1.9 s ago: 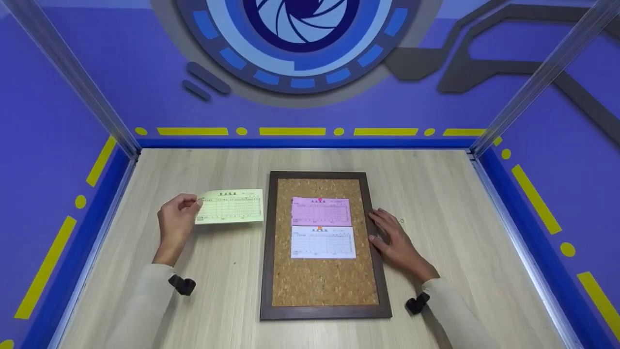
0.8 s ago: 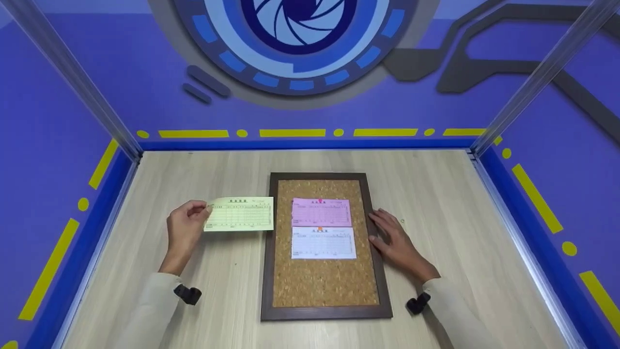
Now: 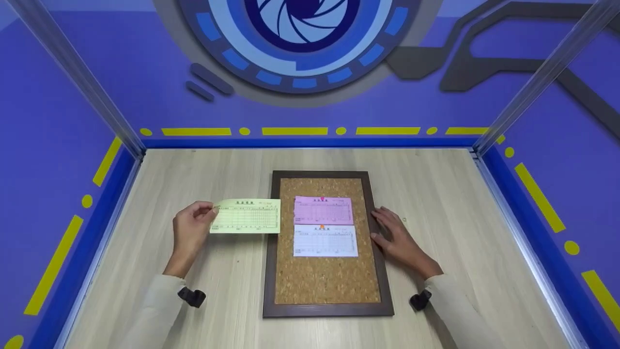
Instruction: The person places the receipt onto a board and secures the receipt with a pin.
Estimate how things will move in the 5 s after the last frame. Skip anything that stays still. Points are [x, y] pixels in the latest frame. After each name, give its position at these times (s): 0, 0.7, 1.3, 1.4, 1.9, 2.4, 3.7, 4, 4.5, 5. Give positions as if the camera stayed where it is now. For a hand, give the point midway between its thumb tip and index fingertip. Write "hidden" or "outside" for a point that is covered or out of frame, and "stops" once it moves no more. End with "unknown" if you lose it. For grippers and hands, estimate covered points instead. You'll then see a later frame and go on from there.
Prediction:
light green receipt: [246, 216] [253, 218] [266, 220] [269, 220] [285, 222] [297, 225] [320, 243] [322, 247] [324, 253] [325, 260]
left hand: [220, 212] [227, 213] [240, 214] [243, 215] [258, 216] [270, 217] [293, 237] [295, 240] [298, 246] [298, 254]
right hand: [374, 226] [370, 227] [349, 230] [344, 231] [330, 229] [333, 230] [355, 245] [357, 248] [360, 255] [360, 262]

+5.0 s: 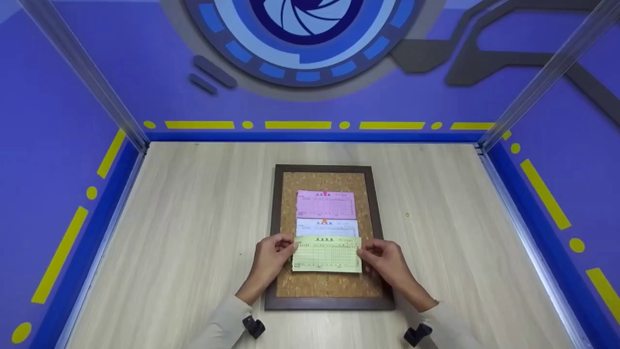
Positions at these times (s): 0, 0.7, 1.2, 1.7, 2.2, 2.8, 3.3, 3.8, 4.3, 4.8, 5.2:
light green receipt: [326, 254] [327, 259] [328, 261] [329, 268] stops
right hand: [362, 257] [361, 267] [362, 274] [364, 282] [365, 286] [366, 288] [369, 288] [368, 287] [364, 284] stops

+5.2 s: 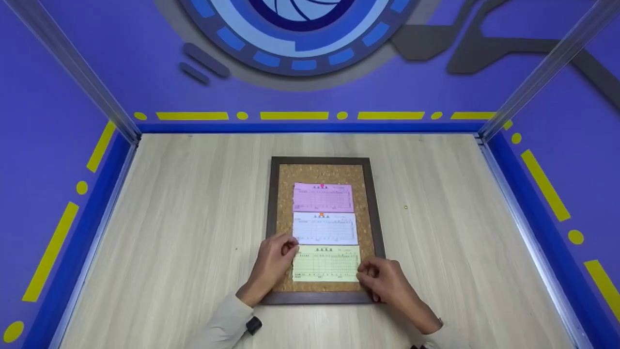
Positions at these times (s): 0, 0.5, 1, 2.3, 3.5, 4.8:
left hand: [302, 248] [304, 254] [303, 262] stops
right hand: [361, 277] [361, 277] [361, 278] [361, 278] [360, 275] [405, 217]

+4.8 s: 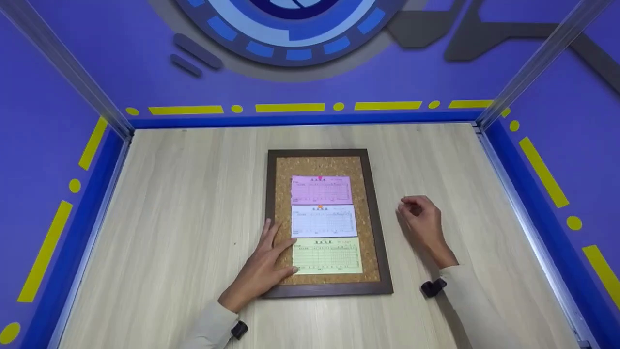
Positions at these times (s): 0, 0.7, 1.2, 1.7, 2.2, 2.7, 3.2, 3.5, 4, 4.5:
small clear push pin: [402, 201] [405, 200] [404, 198] [406, 199] [405, 204] [390, 212] [383, 211] [373, 217] [362, 223] [351, 228]
right hand: [404, 207] [407, 204] [406, 203] [408, 203] [407, 208] [394, 214] [384, 216] [376, 220] [365, 224] [354, 229]

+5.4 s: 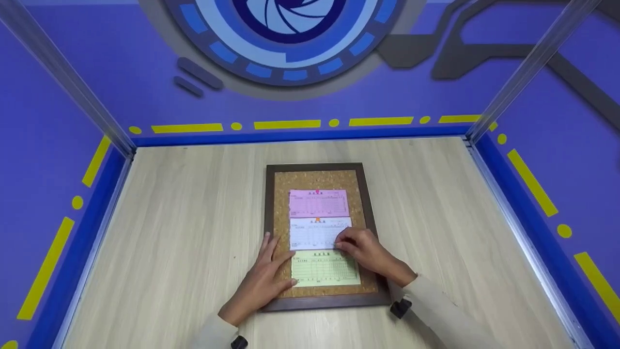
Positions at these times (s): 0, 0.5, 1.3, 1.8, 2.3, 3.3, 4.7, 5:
small clear push pin: [336, 245] [327, 249] [324, 251] stops

